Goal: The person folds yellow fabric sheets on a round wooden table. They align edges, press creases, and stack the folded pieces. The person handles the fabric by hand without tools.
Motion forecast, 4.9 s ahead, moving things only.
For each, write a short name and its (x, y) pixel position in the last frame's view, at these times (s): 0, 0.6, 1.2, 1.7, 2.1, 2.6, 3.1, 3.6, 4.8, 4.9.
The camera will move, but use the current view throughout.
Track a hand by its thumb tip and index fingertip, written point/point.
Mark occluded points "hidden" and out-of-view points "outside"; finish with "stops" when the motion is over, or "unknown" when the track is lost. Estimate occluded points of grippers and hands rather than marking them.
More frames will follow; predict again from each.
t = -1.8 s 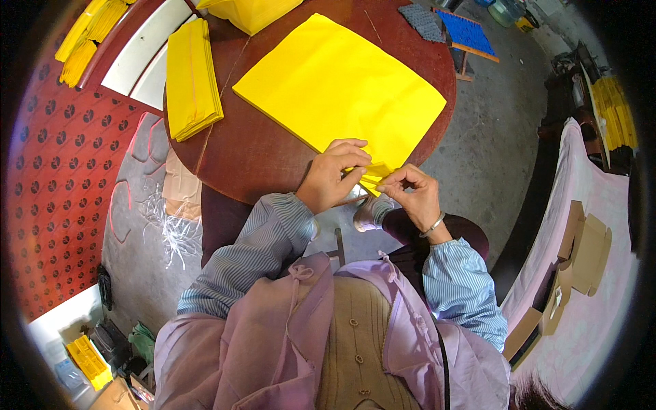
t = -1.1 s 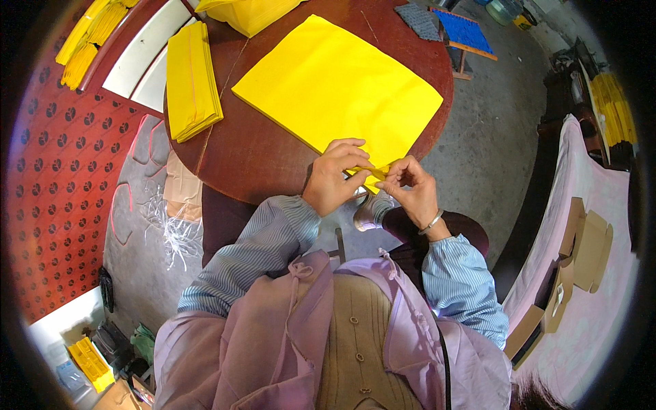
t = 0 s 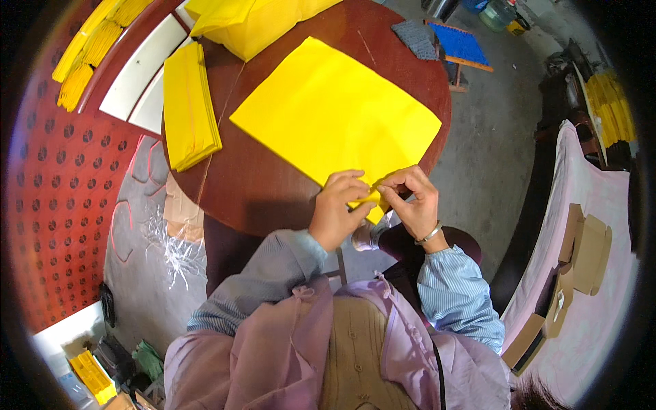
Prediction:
left hand: (370, 206)/(366, 194) (366, 212)/(366, 206) (364, 198)/(363, 192) (361, 197)/(362, 189) (362, 200)/(363, 191) (358, 195)/(362, 188) (354, 197)/(362, 191) (354, 201)/(363, 194) (362, 194)/(362, 188) (361, 194)/(361, 187)
right hand: (382, 189)/(387, 185) (411, 62)/(417, 49) (384, 224)/(380, 213) (382, 211)/(383, 205) (380, 208)/(388, 204) (380, 209)/(384, 205) (378, 209)/(384, 206) (378, 209)/(384, 206) (384, 218)/(385, 209) (384, 218)/(385, 209)

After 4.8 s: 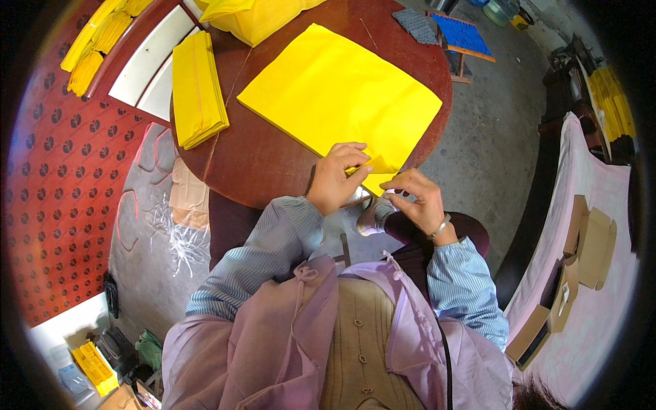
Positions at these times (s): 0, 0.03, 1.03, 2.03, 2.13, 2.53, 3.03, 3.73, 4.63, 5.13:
yellow fabric sheets (thin bunch): (340, 102) (341, 103) (340, 102) (341, 102) (341, 102) (341, 99) (346, 97) (356, 110) stops
flat stack of yellow fabric sheets: (340, 106) (340, 106) (340, 106) (340, 106) (340, 106) (340, 106) (346, 101) (355, 114) (342, 151) (342, 151)
left hand: (367, 171)/(366, 165) (366, 171)/(366, 165) (365, 177)/(368, 167) (364, 171)/(366, 164) (364, 171)/(366, 164) (365, 179)/(368, 167) (385, 177)/(389, 167) (317, 132)/(319, 128) (276, 112)/(281, 96) (278, 116)/(272, 93)
right hand: (389, 195)/(390, 185) (389, 195)/(389, 185) (385, 180)/(388, 178) (386, 186)/(388, 183) (387, 184)/(388, 182) (385, 179)/(392, 164) (397, 177)/(398, 166) (422, 185)/(418, 170) (431, 150)/(432, 151) (427, 145)/(433, 143)

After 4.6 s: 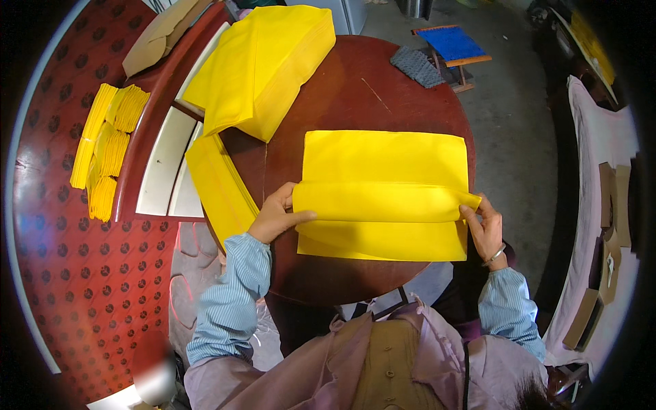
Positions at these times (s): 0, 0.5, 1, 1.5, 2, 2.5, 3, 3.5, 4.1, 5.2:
yellow fabric sheets (thin bunch): (385, 191) (386, 190) (385, 189) (383, 190) (384, 190) (387, 187) (386, 181) (383, 182) (379, 169) (384, 209)
left hand: (312, 210)/(311, 189) (314, 210)/(301, 187) (308, 202)/(289, 181) (306, 204)/(285, 180) (307, 203)/(285, 179) (354, 198)/(338, 171) (366, 194)/(336, 164) (333, 200)/(306, 181) (373, 185)/(356, 166) (360, 210)/(372, 196)
right hand: (464, 206)/(464, 203) (459, 200)/(464, 194) (458, 202)/(470, 182) (457, 204)/(469, 183) (454, 207)/(468, 180) (454, 200)/(466, 174) (388, 202)/(390, 173) (436, 202)/(441, 175) (432, 186)/(434, 158) (467, 223)/(461, 192)

